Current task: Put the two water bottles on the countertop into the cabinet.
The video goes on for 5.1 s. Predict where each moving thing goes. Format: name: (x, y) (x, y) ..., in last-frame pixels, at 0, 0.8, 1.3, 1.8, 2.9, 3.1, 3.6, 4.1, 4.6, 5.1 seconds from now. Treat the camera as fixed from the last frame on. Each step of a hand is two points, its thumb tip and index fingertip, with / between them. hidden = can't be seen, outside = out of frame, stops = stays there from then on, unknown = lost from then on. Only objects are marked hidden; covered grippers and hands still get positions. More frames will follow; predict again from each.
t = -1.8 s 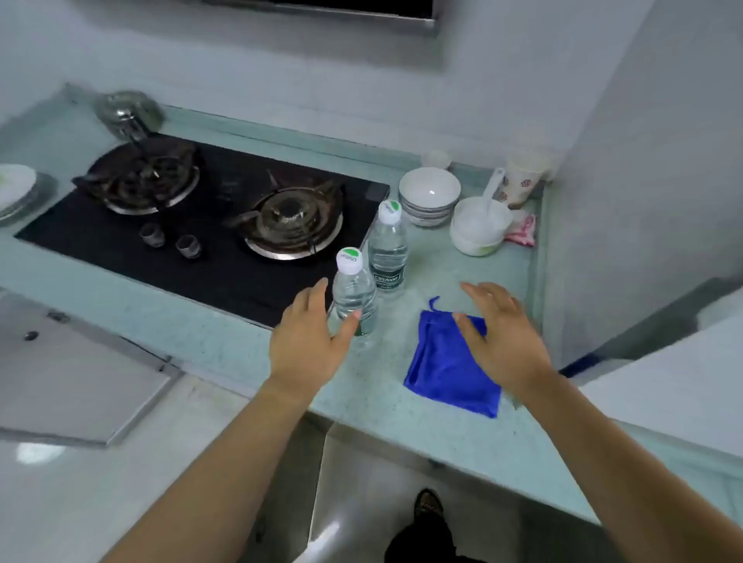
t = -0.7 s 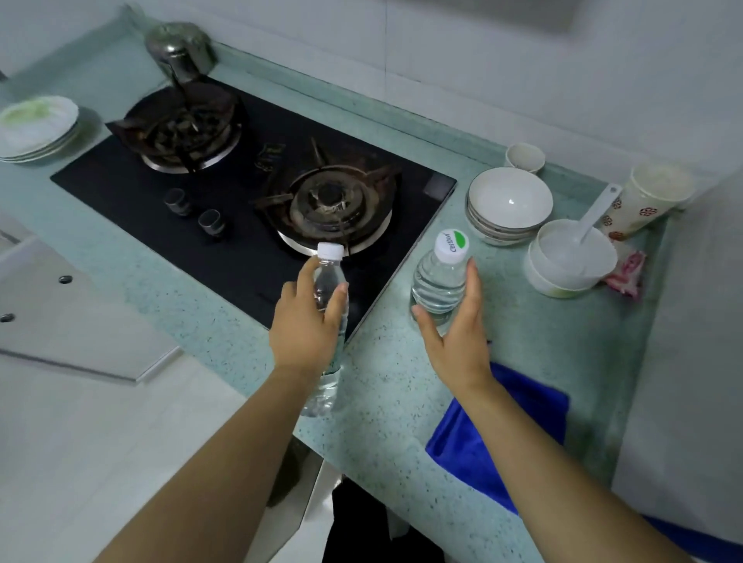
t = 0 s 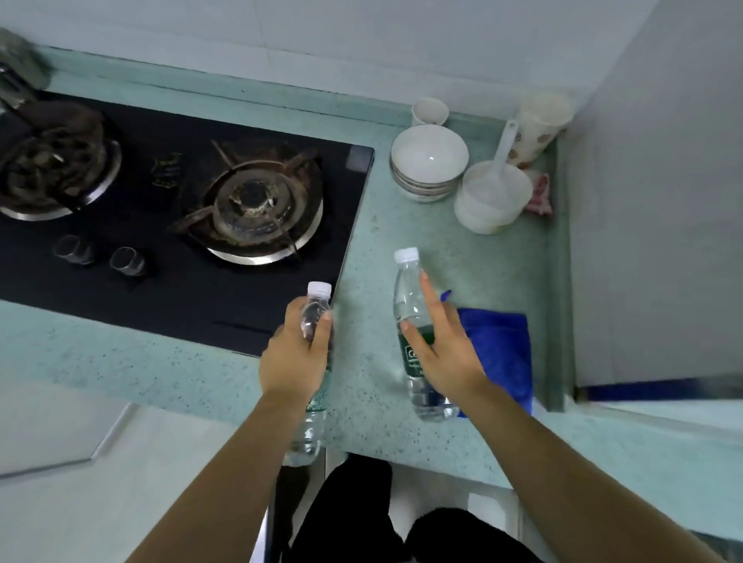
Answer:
green-label water bottle: (311, 374) outside outside outside outside (75, 447) (161, 380) (176, 329) stops
green-label water bottle: (419, 337) outside outside outside (49, 493) (117, 453) (198, 406) (200, 397) (193, 367) (193, 338)
left hand: (324, 313)/(310, 298) outside outside outside (14, 445)/(18, 419) (96, 415)/(98, 395) (175, 365)/(174, 351) (178, 324)/(166, 311) (185, 360)/(174, 339) (184, 367)/(191, 354)
right hand: (402, 318)/(426, 268) outside outside outside (54, 468)/(72, 431) (119, 433)/(128, 407) (195, 391)/(205, 374) (197, 389)/(206, 373) (192, 365)/(194, 352) (188, 342)/(198, 326)

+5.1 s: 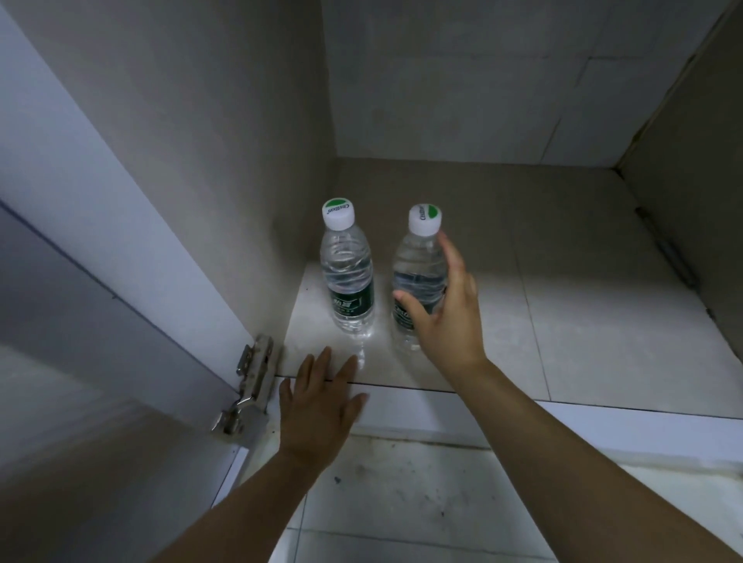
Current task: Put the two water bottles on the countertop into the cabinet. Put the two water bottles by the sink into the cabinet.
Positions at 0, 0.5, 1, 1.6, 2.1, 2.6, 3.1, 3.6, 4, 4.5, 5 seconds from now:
left hand: (363, 387)/(351, 362) (364, 394)/(350, 358) (386, 453)/(355, 373) unknown
right hand: (397, 292)/(438, 232) (392, 298)/(435, 236) (494, 411)/(507, 335) unknown

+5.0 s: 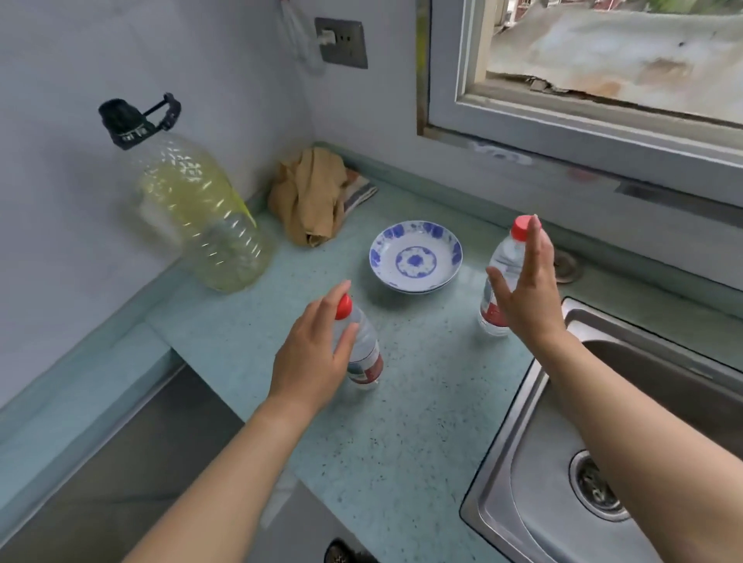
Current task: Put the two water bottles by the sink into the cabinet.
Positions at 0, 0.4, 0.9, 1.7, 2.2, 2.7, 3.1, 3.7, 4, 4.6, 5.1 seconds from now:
red-capped water bottle with picture label: (359, 344) (366, 320) (343, 381) (323, 475) outside hidden hidden hidden outside outside outside
red-capped water bottle with red label: (506, 279) (486, 270) (454, 329) (434, 450) outside outside hidden outside outside outside outside
left hand: (355, 324)/(348, 280) (371, 286)/(349, 266) (358, 318)/(342, 320) (321, 431)/(290, 407) outside unknown
right hand: (490, 266)/(532, 209) (465, 267)/(496, 208) (431, 317)/(436, 258) (390, 416)/(395, 371) outside unknown

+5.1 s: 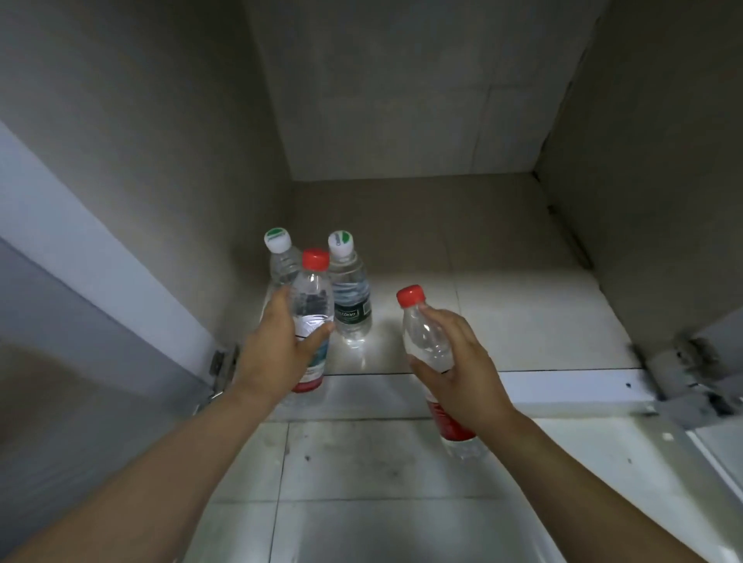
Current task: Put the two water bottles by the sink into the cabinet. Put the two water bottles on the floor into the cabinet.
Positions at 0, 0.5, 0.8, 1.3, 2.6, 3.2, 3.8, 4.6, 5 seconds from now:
red-capped water bottle with picture label: (310, 325) (298, 318) (298, 318) (290, 308) (290, 308) (290, 308) hidden hidden hidden
red-capped water bottle with red label: (437, 371) (399, 298) (416, 304) (420, 296) hidden hidden hidden hidden hidden
left hand: (332, 322)/(298, 283) (322, 325)/(288, 294) (317, 340)/(274, 304) (324, 380)/(280, 307) unknown
right hand: (408, 360)/(418, 309) (382, 309)/(403, 263) (400, 321)/(434, 266) (402, 356)/(427, 307) unknown

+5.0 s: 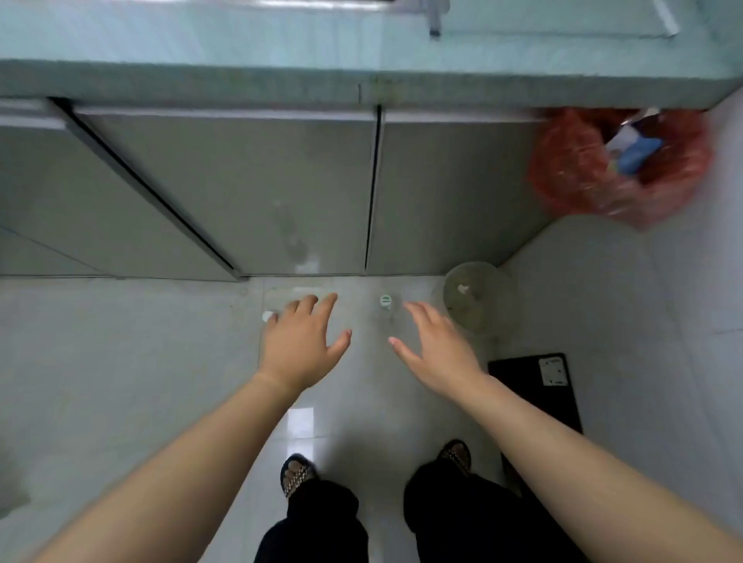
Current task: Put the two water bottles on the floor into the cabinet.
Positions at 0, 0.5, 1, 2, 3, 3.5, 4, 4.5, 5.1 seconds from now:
blue-label water bottle: (271, 318) (271, 318) (271, 318) (271, 318) (295, 355) (241, 447) outside hidden hidden
clear unlabeled water bottle: (387, 309) (387, 309) (384, 302) (335, 340) (361, 357) (376, 399) (409, 549) outside hidden
left hand: (350, 327)/(330, 293) (359, 324)/(353, 305) (354, 338)/(348, 318) (280, 345)/(259, 332) (301, 349)/(280, 347) (242, 413)/(210, 430) outside unknown
right hand: (391, 336)/(407, 298) (377, 323)/(393, 303) (373, 311)/(392, 296) (326, 344)/(334, 322) (351, 348)/(361, 327) (350, 387)/(357, 331) outside/(314, 427) unknown

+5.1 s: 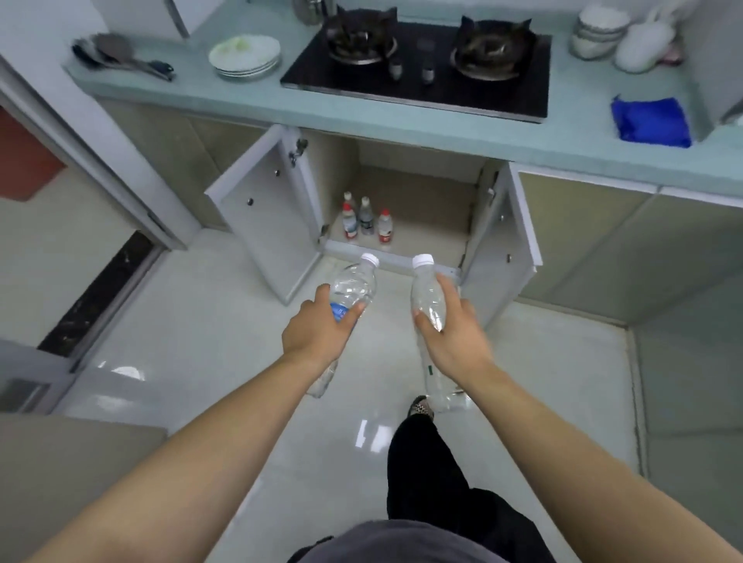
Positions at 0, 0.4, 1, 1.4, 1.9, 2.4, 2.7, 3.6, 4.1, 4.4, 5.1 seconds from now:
blue-label water bottle: (342, 319) (342, 229) (340, 186) (357, 220) (361, 234) stops
clear unlabeled water bottle: (434, 333) (418, 232) (381, 192) (391, 228) (401, 229) stops
left hand: (361, 300)/(329, 288) (357, 200)/(330, 201) (348, 170)/(336, 166) (365, 212)/(357, 204) (367, 230)/(364, 220) (369, 231)/(364, 219) (368, 233)/(362, 221) (368, 230)/(363, 214) (365, 222)/(360, 207) (351, 201)/(348, 194) (348, 197)/(350, 190)
right hand: (420, 306)/(440, 271) (401, 202)/(413, 179) (370, 175)/(387, 157) (382, 217)/(392, 199) (394, 229)/(404, 215) (396, 226)/(409, 211) (394, 219)/(400, 209) (379, 208)/(379, 199) (378, 212)/(379, 201) (373, 206)/(377, 197) (364, 201)/(365, 197)

